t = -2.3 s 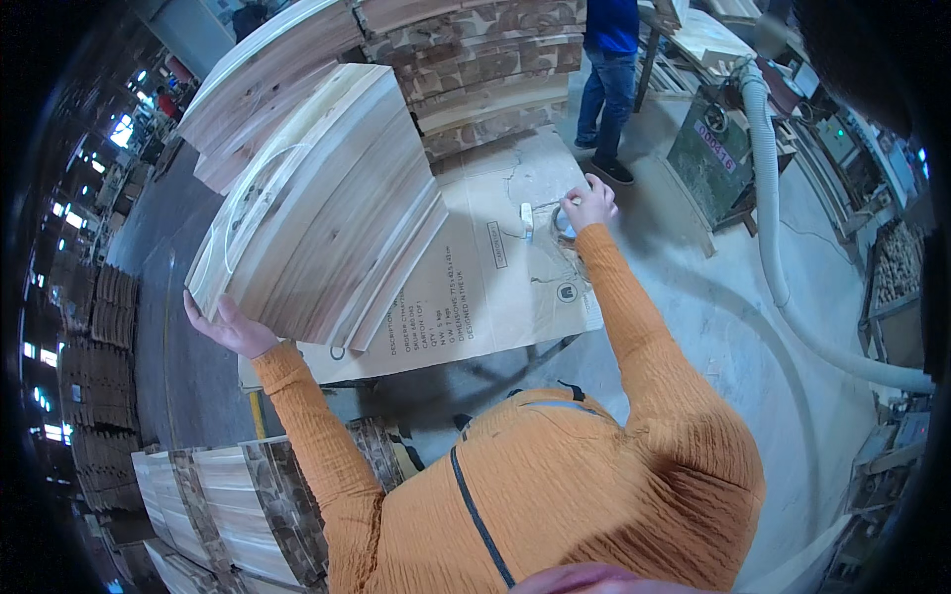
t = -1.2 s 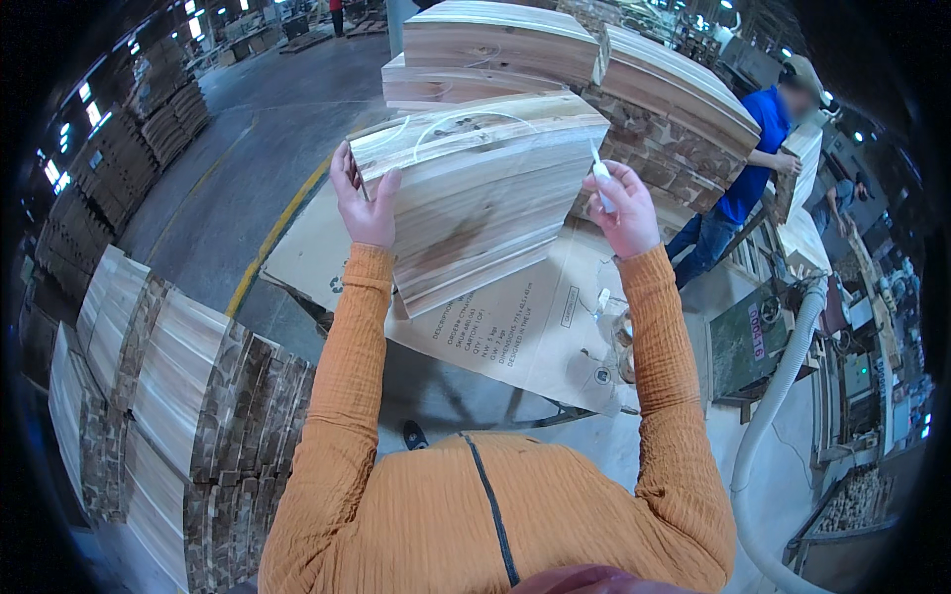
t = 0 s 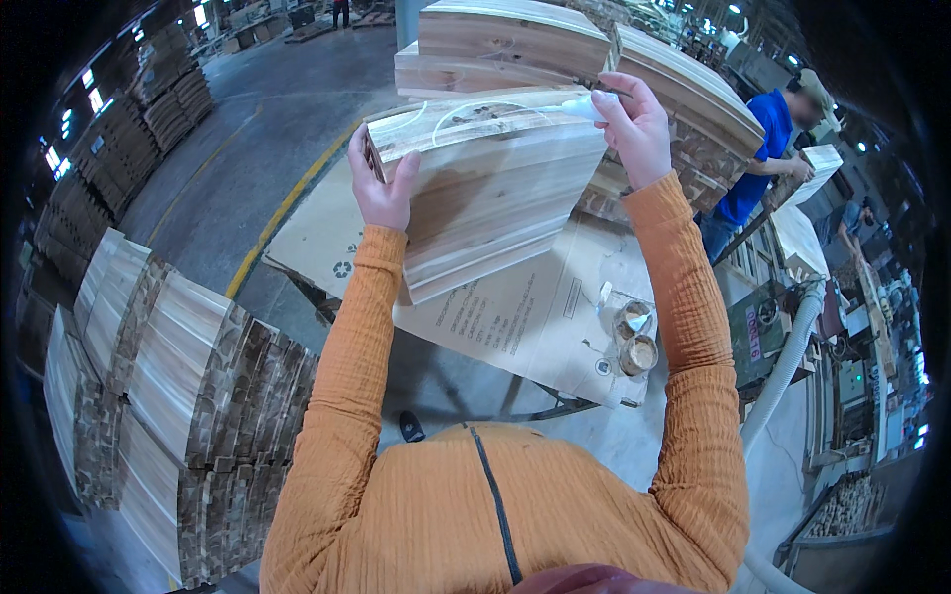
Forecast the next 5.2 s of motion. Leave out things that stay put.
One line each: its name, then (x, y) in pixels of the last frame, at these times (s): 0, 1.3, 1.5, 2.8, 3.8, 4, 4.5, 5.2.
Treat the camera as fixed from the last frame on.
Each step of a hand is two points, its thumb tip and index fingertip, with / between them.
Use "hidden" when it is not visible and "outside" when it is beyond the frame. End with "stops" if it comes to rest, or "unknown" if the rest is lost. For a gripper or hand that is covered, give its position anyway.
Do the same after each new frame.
bundle of chalk-marked wooden boards: (483, 186) (485, 187) (484, 187) (488, 183) (543, 229) (545, 229) (547, 234) (543, 222)
small white glue bottle: (582, 107) (574, 107) (574, 105) (609, 138) (622, 320) (628, 323) (625, 324) (617, 332)
left hand: (416, 153)/(368, 125) (416, 153)/(369, 123) (419, 153)/(367, 124) (420, 161)/(369, 129) (477, 299)/(399, 228) (478, 298)/(399, 227) (475, 308)/(399, 235) (469, 298)/(392, 224)
right hand: (597, 95)/(599, 81) (584, 91)/(592, 79) (583, 90)/(591, 78) (624, 133)/(622, 126) (627, 323)/(619, 316) (633, 329)/(628, 323) (631, 331)/(626, 325) (623, 336)/(618, 328)

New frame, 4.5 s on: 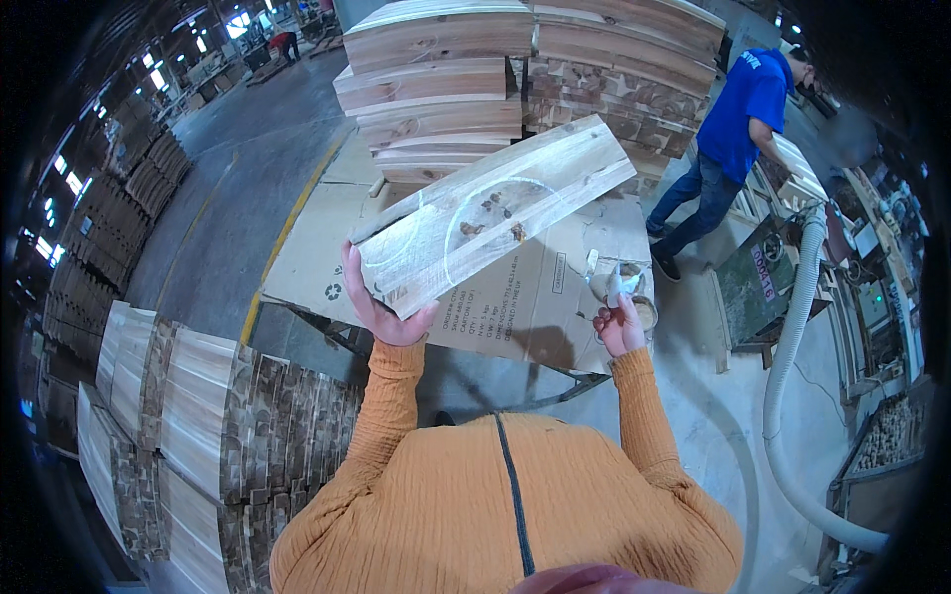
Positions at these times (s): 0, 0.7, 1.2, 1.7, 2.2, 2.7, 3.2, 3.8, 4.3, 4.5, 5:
bundle of chalk-marked wooden boards: (490, 217) (484, 206) (465, 196) (468, 198) (467, 196) (458, 190) (451, 188) (465, 200) (467, 191) (471, 196) (472, 187)
small white glue bottle: (614, 288) (607, 298) (593, 303) (598, 308) (603, 313) (590, 315) (586, 315) (588, 310) (591, 281) (591, 282) (602, 277)
left hand: (435, 303)/(352, 251) (428, 295)/(344, 243) (409, 260)/(333, 218) (408, 256)/(334, 214) (402, 250)/(334, 211) (385, 224)/(323, 190) (376, 210)/(310, 186) (371, 232)/(317, 195) (363, 228)/(316, 192) (373, 236)/(319, 197) (366, 233)/(319, 193)
right hand: (621, 294)/(615, 289) (614, 301)/(608, 294) (600, 305)/(594, 301) (606, 308)/(601, 307) (610, 314)/(605, 316) (589, 319)/(588, 316) (581, 318)/(582, 315) (580, 317)/(581, 316) (590, 287)/(597, 283) (588, 288)/(596, 286) (597, 299)/(598, 295)

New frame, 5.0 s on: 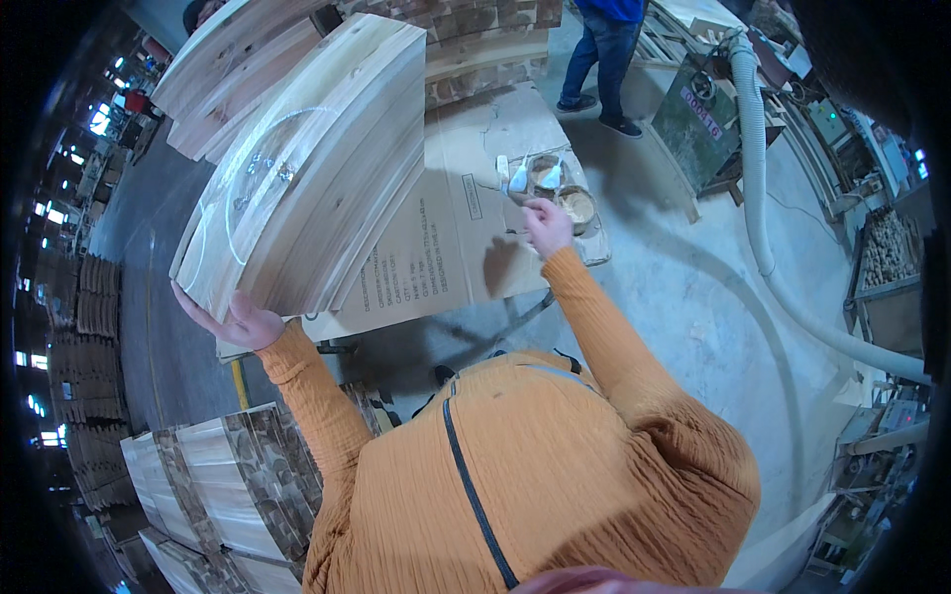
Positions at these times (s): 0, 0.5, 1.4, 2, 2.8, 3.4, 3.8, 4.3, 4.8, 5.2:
bundle of chalk-marked wooden boards: (308, 175) (321, 182) (276, 197) (267, 191) (262, 195) (263, 217) (262, 221) (259, 218) stops
left hand: (223, 295)/(175, 278) (245, 311)/(183, 294) (260, 262)/(187, 266) (224, 224)/(171, 242) (230, 220)/(174, 240) (229, 224)/(170, 247) stops
right hand: (524, 208)/(524, 203) (576, 218)/(580, 205) (578, 159)/(584, 155) (180, 186)/(183, 175) (188, 194)/(183, 201) (188, 241)/(177, 222) (185, 239)/(177, 223) (182, 237)/(176, 221) (180, 236)/(177, 224) (192, 218)/(191, 205)

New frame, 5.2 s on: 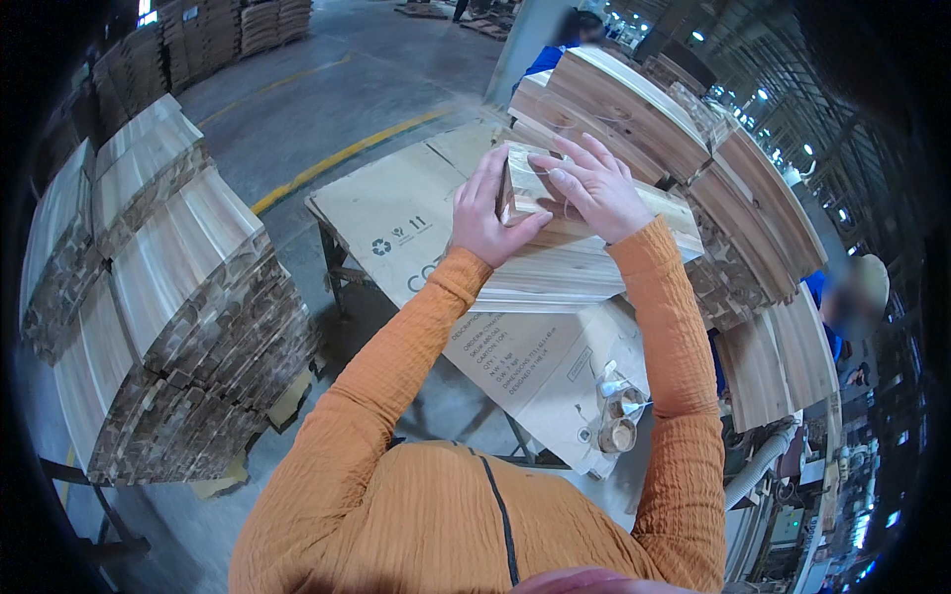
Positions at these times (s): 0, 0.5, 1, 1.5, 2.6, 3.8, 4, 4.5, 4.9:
bundle of chalk-marked wooden boards: (576, 244) (580, 242) (588, 246) (587, 248) (584, 250) (583, 276) (581, 261) (595, 241) (601, 241)
left hand: (546, 216)/(504, 147) (549, 226)/(507, 151) (546, 229)/(507, 157) (547, 227)/(506, 157) (544, 226)/(505, 156) (520, 218)/(481, 150) (520, 205)/(485, 142) (503, 199)/(484, 143) (519, 205)/(485, 146)
right hand: (556, 177)/(542, 159) (571, 175)/(554, 160) (575, 180)/(558, 166) (576, 186)/(560, 168) (563, 192)/(552, 166) (553, 197)/(558, 169) (594, 208)/(611, 193) (542, 381)/(532, 383) (525, 389)/(526, 390)

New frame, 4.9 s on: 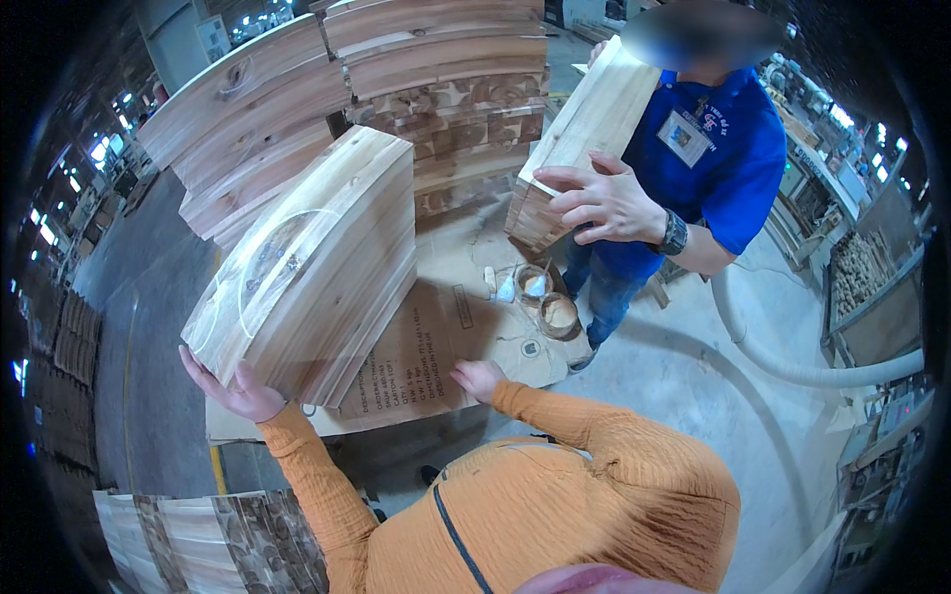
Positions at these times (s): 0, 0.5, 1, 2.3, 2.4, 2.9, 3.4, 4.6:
right hand: (453, 375)/(457, 372) (452, 380)/(452, 374) (453, 380)/(453, 375) (455, 387)/(456, 384) (459, 381)/(460, 378) (563, 304)/(565, 299) (561, 305)/(563, 303) (687, 121)/(687, 122)

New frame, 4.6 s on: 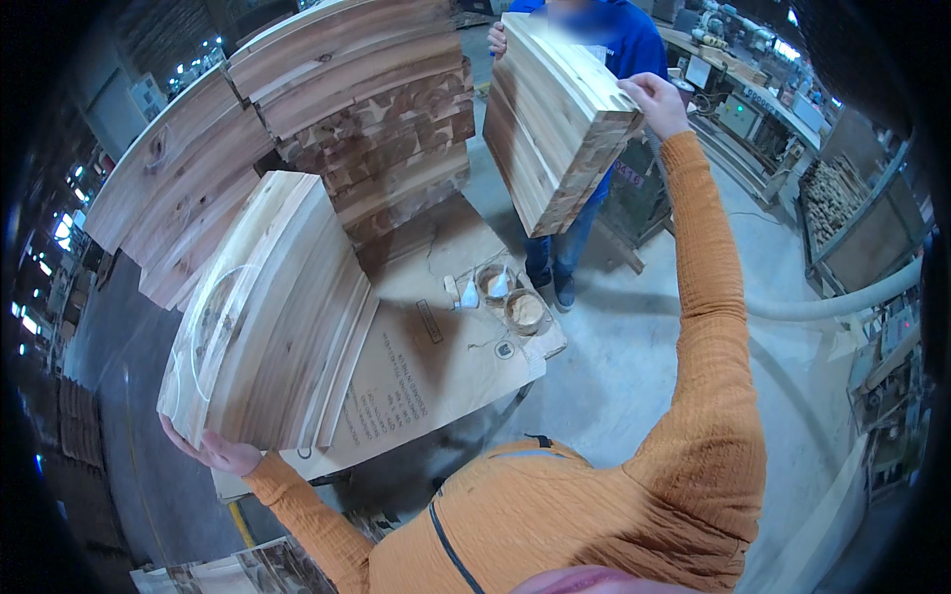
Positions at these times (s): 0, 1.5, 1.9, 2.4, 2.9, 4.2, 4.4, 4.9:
right hand: (620, 84)/(621, 85) (507, 128)/(491, 114) (499, 158)/(486, 126) (494, 177)/(479, 143) (494, 185)/(478, 151) (505, 184)/(471, 164) (504, 188)/(472, 167) (506, 161)/(480, 144)

